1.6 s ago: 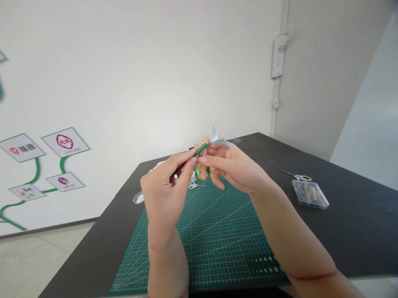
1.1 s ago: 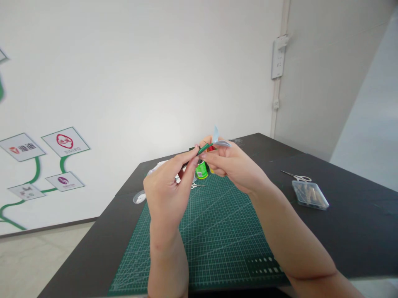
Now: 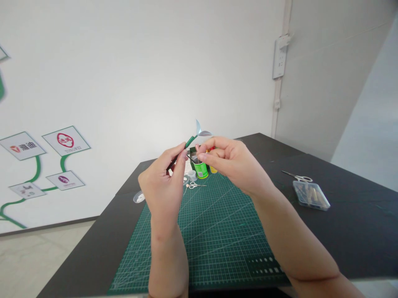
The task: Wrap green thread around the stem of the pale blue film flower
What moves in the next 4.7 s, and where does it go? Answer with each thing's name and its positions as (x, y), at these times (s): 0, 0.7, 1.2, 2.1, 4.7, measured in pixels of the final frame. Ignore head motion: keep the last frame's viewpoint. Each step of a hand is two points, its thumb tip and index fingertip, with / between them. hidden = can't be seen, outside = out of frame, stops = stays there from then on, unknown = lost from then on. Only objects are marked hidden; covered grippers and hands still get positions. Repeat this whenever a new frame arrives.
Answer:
pale blue film flower on green-wrapped stem: (190, 141) (208, 168) (232, 188) (199, 150) (207, 156)
left hand: (183, 153)/(184, 145) (202, 172)/(211, 169) (217, 190)/(226, 191) (186, 166)/(185, 149) (198, 163)/(204, 158)
right hand: (195, 154)/(199, 158) (217, 162)/(215, 171) (219, 145)/(214, 146) (206, 169)/(204, 176) (293, 147)/(236, 177)

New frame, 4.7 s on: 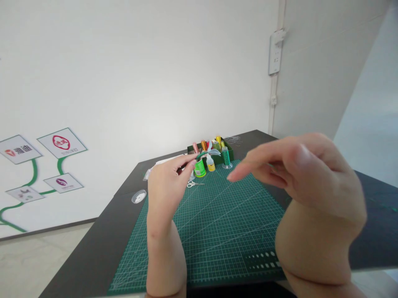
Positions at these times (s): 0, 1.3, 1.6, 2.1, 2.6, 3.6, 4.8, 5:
pale blue film flower on green-wrapped stem: (201, 155) (160, 139) (179, 141) (187, 141) (182, 143) (217, 197) (161, 146) (162, 142)
left hand: (192, 162)/(198, 157) (154, 153)/(154, 141) (172, 155)/(172, 142) (181, 153)/(181, 142) (177, 153)/(177, 150) (202, 197)/(207, 201) (155, 159)/(156, 150) (157, 155)/(158, 147)
right hand: (277, 145)/(226, 176) (221, 143)/(224, 156) (188, 151)/(178, 147) (186, 147)/(187, 149) (185, 153)/(184, 157) (196, 150)/(193, 153) (183, 173)/(187, 179) (190, 182)/(189, 187)

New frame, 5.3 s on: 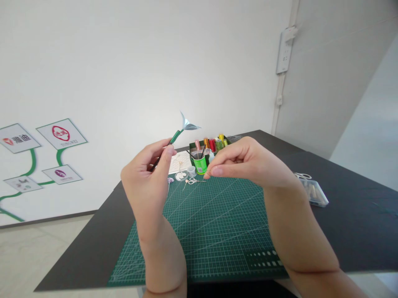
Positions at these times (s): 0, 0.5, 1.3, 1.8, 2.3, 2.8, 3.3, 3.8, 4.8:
pale blue film flower on green-wrapped stem: (176, 136) (200, 162) (216, 180) (215, 182) (220, 187) (218, 186) (218, 184) (215, 175) (196, 135)
left hand: (169, 148)/(170, 141) (191, 166)/(194, 170) (206, 183)/(212, 187) (204, 183)/(204, 200) (207, 189)/(216, 188) (206, 188)/(211, 187) (204, 185)/(209, 188) (198, 179)/(202, 183) (198, 145)/(193, 145)
right hand: (206, 174)/(206, 181) (213, 165)/(204, 170) (207, 154)/(198, 153) (213, 157)/(205, 157) (211, 153)/(203, 154) (210, 157)/(203, 159) (209, 157)/(202, 159) (209, 161)/(202, 164) (219, 130)/(227, 129)

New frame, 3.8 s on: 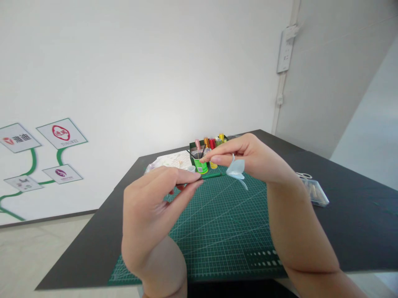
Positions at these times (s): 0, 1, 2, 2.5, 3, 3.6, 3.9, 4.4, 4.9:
pale blue film flower on green-wrapped stem: (212, 175) (193, 135) (204, 137) (196, 135) (205, 134) (207, 135) (209, 135) (209, 140) (200, 141)
left hand: (196, 179)/(199, 184) (196, 145)/(191, 146) (206, 146)/(204, 148) (199, 144)/(194, 146) (207, 145)/(202, 148) (204, 150)/(209, 149) (205, 152)/(211, 153) (201, 148)/(200, 142) (197, 150)/(201, 147)
right hand: (207, 162)/(200, 165) (217, 129)/(226, 129) (207, 136)/(203, 142) (218, 134)/(218, 148) (192, 142)/(200, 140) (197, 144)/(205, 143) (200, 145)/(209, 144) (204, 145)/(216, 153) (207, 142)/(212, 153)

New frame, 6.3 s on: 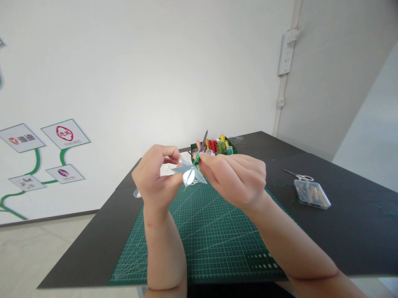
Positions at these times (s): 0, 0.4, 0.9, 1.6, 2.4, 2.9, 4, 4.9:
pale blue film flower on green-wrapped stem: (195, 162) (211, 148) (210, 145) (201, 136) (226, 176) (235, 183) (192, 137) (206, 139)
left hand: (184, 157)/(182, 163) (194, 152)/(207, 144) (196, 151)/(203, 169) (190, 144)/(195, 161) (214, 175)/(218, 183) (218, 184)/(223, 186) (183, 147)/(188, 145) (197, 148)/(203, 143)
right hand: (197, 161)/(199, 168) (200, 153)/(214, 161) (201, 151)/(214, 156) (202, 150)/(198, 153) (221, 148)/(217, 154) unknown

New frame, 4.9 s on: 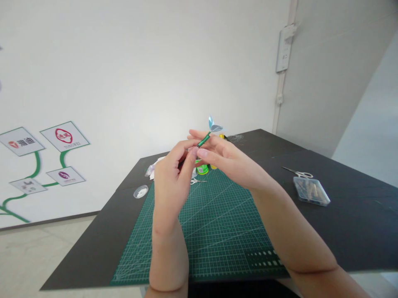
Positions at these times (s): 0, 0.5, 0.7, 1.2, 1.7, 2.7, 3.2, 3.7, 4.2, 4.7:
pale blue film flower on green-wrapped stem: (205, 140) (210, 136) (211, 134) (210, 133) (210, 136) (207, 140) (209, 140) (208, 135) stops
left hand: (196, 149)/(202, 143) (201, 147)/(206, 144) (201, 146)/(206, 148) (202, 147)/(205, 147) (200, 151)/(206, 147) (201, 155)/(208, 156) (205, 152)/(210, 156) (203, 147)/(211, 149) (202, 145)/(206, 150) (201, 146)/(205, 150)
right hand: (192, 152)/(185, 133) (196, 141)/(197, 142) (200, 139)/(204, 138) (201, 141)/(205, 143) (204, 143)/(205, 145) (202, 148)/(203, 151) (205, 148)/(209, 150) (205, 144)/(206, 147) stops

